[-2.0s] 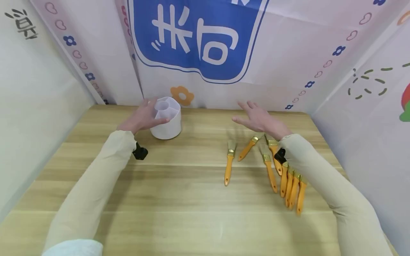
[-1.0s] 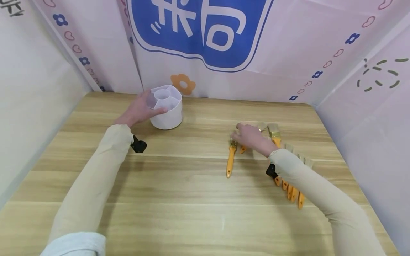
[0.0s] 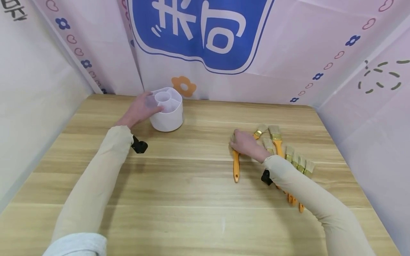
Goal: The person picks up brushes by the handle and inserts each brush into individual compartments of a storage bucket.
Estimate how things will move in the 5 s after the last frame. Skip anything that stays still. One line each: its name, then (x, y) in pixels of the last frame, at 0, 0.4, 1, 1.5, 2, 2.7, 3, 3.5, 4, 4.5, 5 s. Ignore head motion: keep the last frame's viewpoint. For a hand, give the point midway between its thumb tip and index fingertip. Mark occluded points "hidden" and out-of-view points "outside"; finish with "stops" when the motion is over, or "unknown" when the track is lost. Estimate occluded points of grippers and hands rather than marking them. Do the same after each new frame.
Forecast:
white compartmented storage bucket: (167, 110) (167, 110) (174, 120) (192, 136) (199, 145) stops
left hand: (152, 100) (152, 100) (160, 110) (179, 124) (187, 133) (185, 129) (183, 129) (189, 130) (195, 140) (184, 139) (186, 140)

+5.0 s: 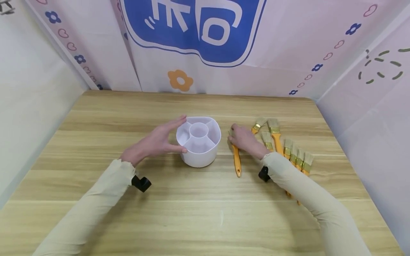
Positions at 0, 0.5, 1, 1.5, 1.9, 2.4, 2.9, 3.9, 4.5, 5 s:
orange-handled paintbrush: (236, 152) (236, 152) (237, 152) (237, 151) (235, 151) (234, 151) (232, 150) (229, 144) (227, 140) (226, 136)
right hand: (225, 133) (226, 130) (227, 128) (228, 128) (227, 127) (226, 127) (224, 126) (224, 119) (224, 116) (226, 110)

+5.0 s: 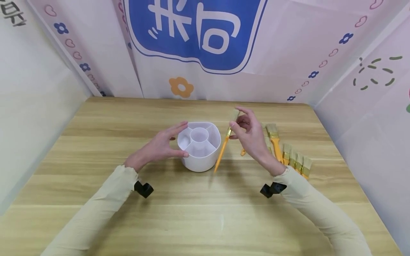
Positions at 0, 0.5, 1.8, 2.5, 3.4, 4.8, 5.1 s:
orange-handled paintbrush: (226, 140) (226, 130) (197, 144) (189, 145) (191, 149) stops
right hand: (226, 115) (232, 107) (187, 134) (176, 140) (197, 130) (224, 129) (233, 128)

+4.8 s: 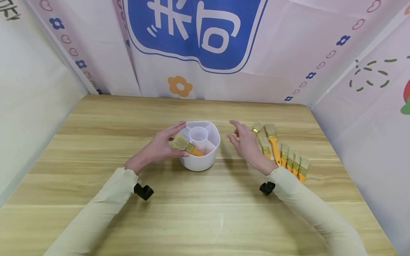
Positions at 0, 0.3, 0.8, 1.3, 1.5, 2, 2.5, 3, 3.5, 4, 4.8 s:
orange-handled paintbrush: (253, 135) (251, 137) (249, 140) (250, 141) (251, 142) (250, 144) (247, 141) (245, 140) (244, 139) (241, 137) (234, 135)
right hand: (223, 128) (232, 128) (243, 125) (245, 126) (243, 127) (238, 130) (237, 127) (237, 125) (237, 124) (236, 122) (229, 121)

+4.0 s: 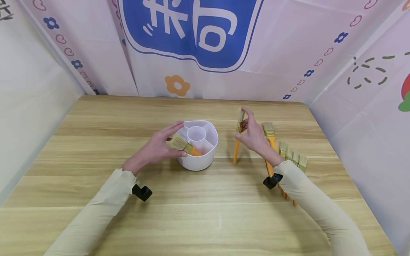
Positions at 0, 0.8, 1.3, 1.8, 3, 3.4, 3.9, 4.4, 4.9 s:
orange-handled paintbrush: (238, 137) (231, 134) (226, 136) (220, 136) (214, 126) (216, 125) (206, 135) (203, 139) (201, 142)
right hand: (234, 121) (227, 120) (222, 122) (216, 122) (214, 112) (215, 113) (201, 126) (195, 135) (191, 137)

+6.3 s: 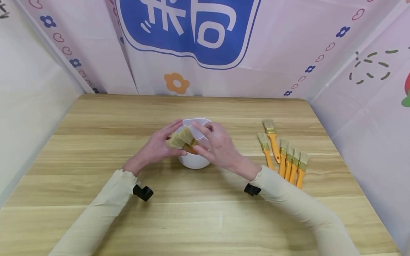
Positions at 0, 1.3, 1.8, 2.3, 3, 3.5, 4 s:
right hand: (188, 135) (218, 129) (227, 130) (239, 131) (249, 133) (252, 136) (253, 138)

